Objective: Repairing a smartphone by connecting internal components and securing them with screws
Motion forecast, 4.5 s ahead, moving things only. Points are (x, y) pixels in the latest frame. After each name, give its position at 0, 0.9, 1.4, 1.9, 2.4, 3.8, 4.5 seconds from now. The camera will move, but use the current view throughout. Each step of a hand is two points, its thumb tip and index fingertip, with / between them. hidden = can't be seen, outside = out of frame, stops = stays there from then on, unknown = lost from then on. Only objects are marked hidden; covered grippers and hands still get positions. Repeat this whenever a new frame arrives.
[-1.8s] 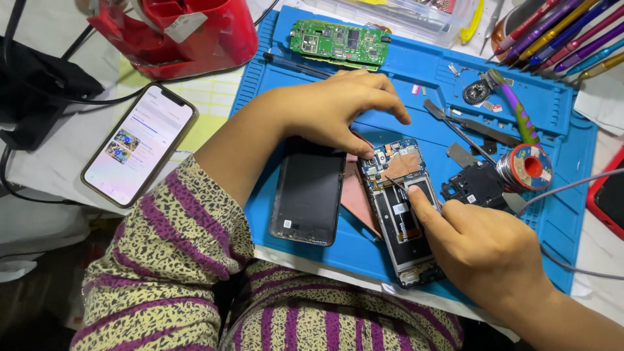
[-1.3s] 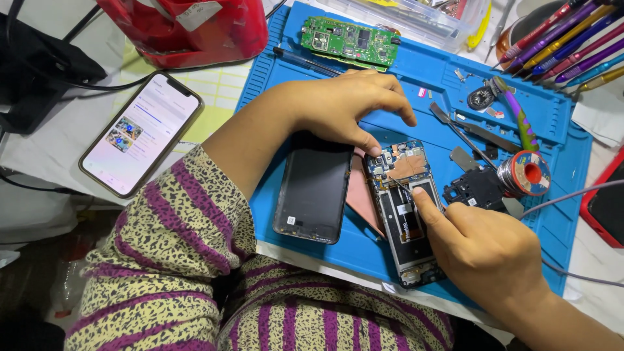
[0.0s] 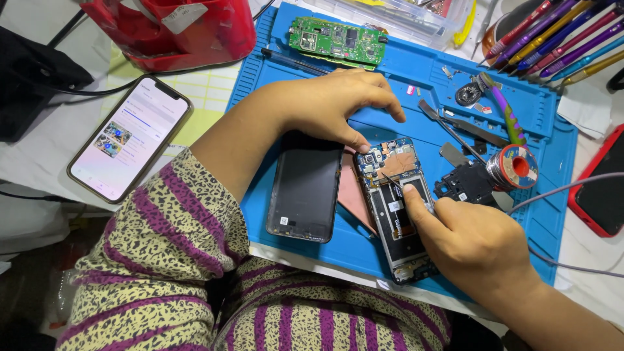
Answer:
silver precision screwdriver: (398, 185) (399, 184) (400, 183) (446, 173) (437, 188) (470, 196) (460, 202)
left hand: (362, 153)/(403, 121) (365, 143)/(399, 123) (374, 140)/(394, 130) (393, 139)/(411, 134) (406, 152)/(422, 139) (395, 143)/(419, 143) (396, 144)/(420, 143)
right hand: (430, 206)/(408, 192) (428, 206)/(409, 190) (428, 206)/(411, 189) (476, 195)/(455, 173) (464, 218)/(446, 192) (480, 199)/(458, 184) (471, 206)/(451, 192)

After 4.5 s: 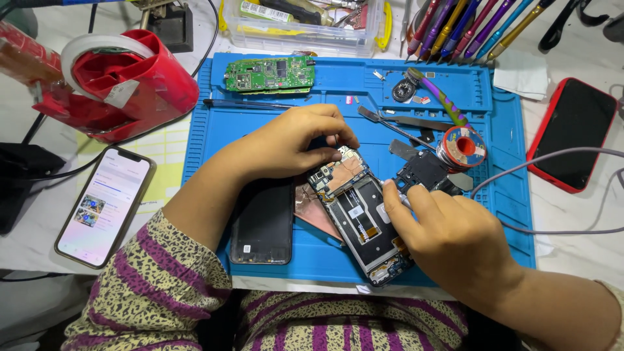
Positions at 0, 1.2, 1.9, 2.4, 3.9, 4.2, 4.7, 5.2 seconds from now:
silver precision screwdriver: (402, 197) (389, 197) (389, 197) (403, 188) (377, 212) (377, 213) (380, 209) (382, 204)
left hand: (336, 156)/(355, 150) (335, 158)/(353, 150) (340, 164)/(352, 149) (342, 161)/(353, 148) (310, 163)/(319, 158) (317, 168)/(319, 157) (312, 180)/(321, 157) (312, 180)/(325, 155)
right hand: (412, 198)/(392, 189) (403, 221)/(396, 215) (403, 217)/(398, 215) (418, 208)/(413, 210) (378, 191)/(362, 183) (381, 191)/(362, 183) (385, 192)/(358, 174) (387, 197)/(357, 176)

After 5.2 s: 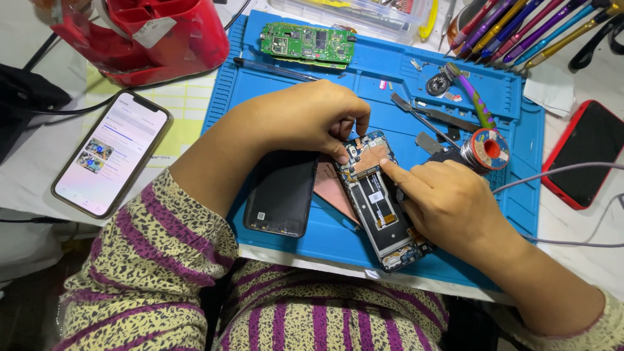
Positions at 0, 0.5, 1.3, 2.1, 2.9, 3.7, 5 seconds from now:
black phone back cover: (281, 190) (284, 175) (300, 190) (311, 190) (323, 184) (316, 201) (323, 191)
pink phone case: (331, 188) (331, 188) (338, 178) (350, 198) (356, 186) (352, 179) (361, 171)
left hand: (337, 161)/(355, 138) (323, 132)/(336, 107) (317, 125)/(311, 126) (340, 130)/(347, 112) (339, 113)/(342, 107) (339, 128)/(332, 115) (355, 124)/(353, 115)
right hand: (410, 188)/(384, 163) (414, 193)/(406, 172) (409, 189)/(406, 172) (412, 195)/(404, 176) (416, 203)/(404, 182) (416, 205)/(404, 183) (427, 190)/(393, 165)

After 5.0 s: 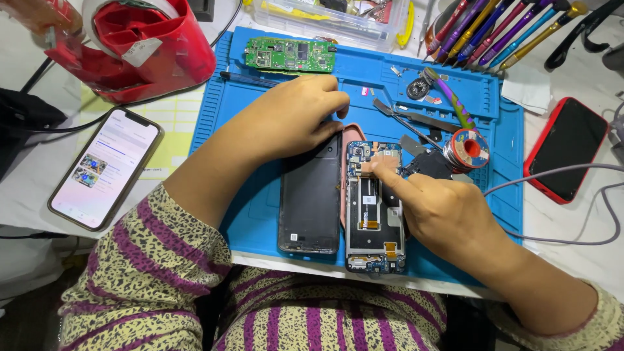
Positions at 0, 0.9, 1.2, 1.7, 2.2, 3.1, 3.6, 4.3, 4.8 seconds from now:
silver precision screwdriver: (392, 197) hidden hidden (392, 197) (391, 196) (413, 164) (411, 163) (406, 161) (416, 155)
pink phone case: (346, 173) (343, 186) (343, 186) (343, 186) (343, 186) (346, 172) (348, 169) (346, 172) (345, 192)
left hand: (337, 128)/(335, 120) (341, 135)/(342, 149) (343, 135)/(343, 145) (340, 133)/(339, 145) (339, 134)/(341, 148) (329, 106)/(342, 117) (328, 107)/(342, 117) (337, 124)/(342, 126) (361, 133)/(352, 138)
right hand: (409, 188)/(376, 166) (414, 192)/(375, 166) (413, 192)/(375, 166) (409, 189)/(381, 162) (405, 194)/(380, 166) (423, 167)/(408, 142) (421, 168)/(404, 144) (405, 153)/(393, 146) (412, 148)/(397, 139)

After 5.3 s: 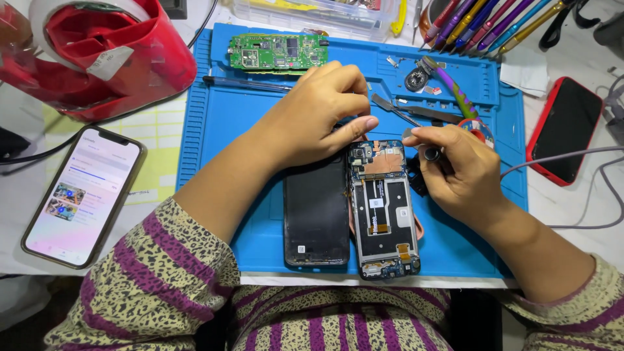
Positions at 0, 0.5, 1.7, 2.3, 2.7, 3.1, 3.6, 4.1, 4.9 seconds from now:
silver precision screwdriver: (431, 153) (435, 160) (430, 173) (429, 179) (428, 183) (422, 196) hidden hidden hidden
left hand: (375, 123)/(363, 123) (383, 119)/(368, 117) (401, 178)/(361, 171) (393, 169)/(365, 167) (393, 173)/(373, 163) (392, 175)/(366, 167) (396, 179)/(376, 172) (400, 192)/(382, 179) (394, 190)/(384, 180)
right hand: (424, 147)/(415, 134) (433, 155)/(424, 142) (450, 162)/(424, 152) (423, 183)/(390, 168) (439, 168)/(418, 164) (435, 182)/(407, 176) (425, 187)/(392, 182) (417, 189)/(390, 182) (410, 192)/(389, 185)

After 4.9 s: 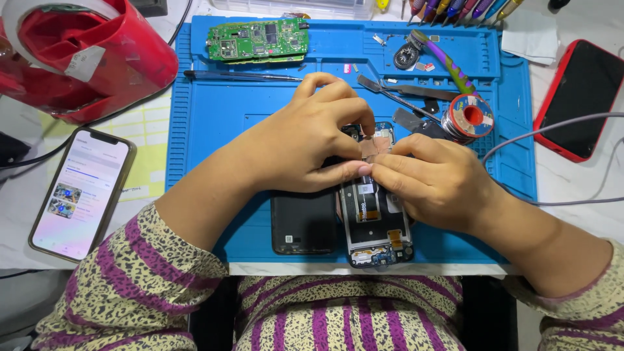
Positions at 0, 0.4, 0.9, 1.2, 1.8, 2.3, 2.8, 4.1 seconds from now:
left hand: (370, 171)/(363, 162) (371, 164)/(351, 162) (371, 166)/(362, 167) (368, 171)/(360, 164) (372, 172)/(354, 161) (360, 130)/(338, 131) (357, 130)/(336, 130) (338, 111)/(343, 121)
right hand: (389, 173)/(369, 168) (384, 175)/(368, 173) (412, 166)/(379, 163) (407, 164)/(376, 162) (401, 171)/(371, 166) (415, 166)/(382, 160) (398, 179)/(363, 164) (385, 160)/(371, 149)

